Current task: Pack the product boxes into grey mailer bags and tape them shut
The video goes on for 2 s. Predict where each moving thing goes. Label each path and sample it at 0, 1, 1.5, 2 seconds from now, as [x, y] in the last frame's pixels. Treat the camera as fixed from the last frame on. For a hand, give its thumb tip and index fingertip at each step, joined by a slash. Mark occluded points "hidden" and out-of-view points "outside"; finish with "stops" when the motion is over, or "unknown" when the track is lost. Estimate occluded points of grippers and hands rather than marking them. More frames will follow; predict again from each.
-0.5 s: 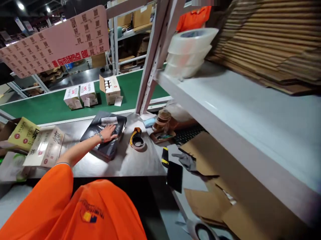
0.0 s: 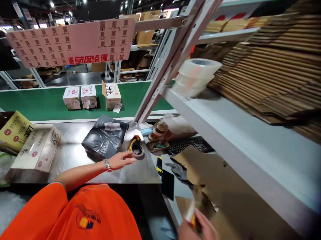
red and yellow sticker sheet: hidden [92, 158] [89, 161] [81, 149]
left hand: [134, 160]/[135, 153] [91, 158]/[95, 156] [89, 152]/[94, 155] [72, 145]/[75, 146]

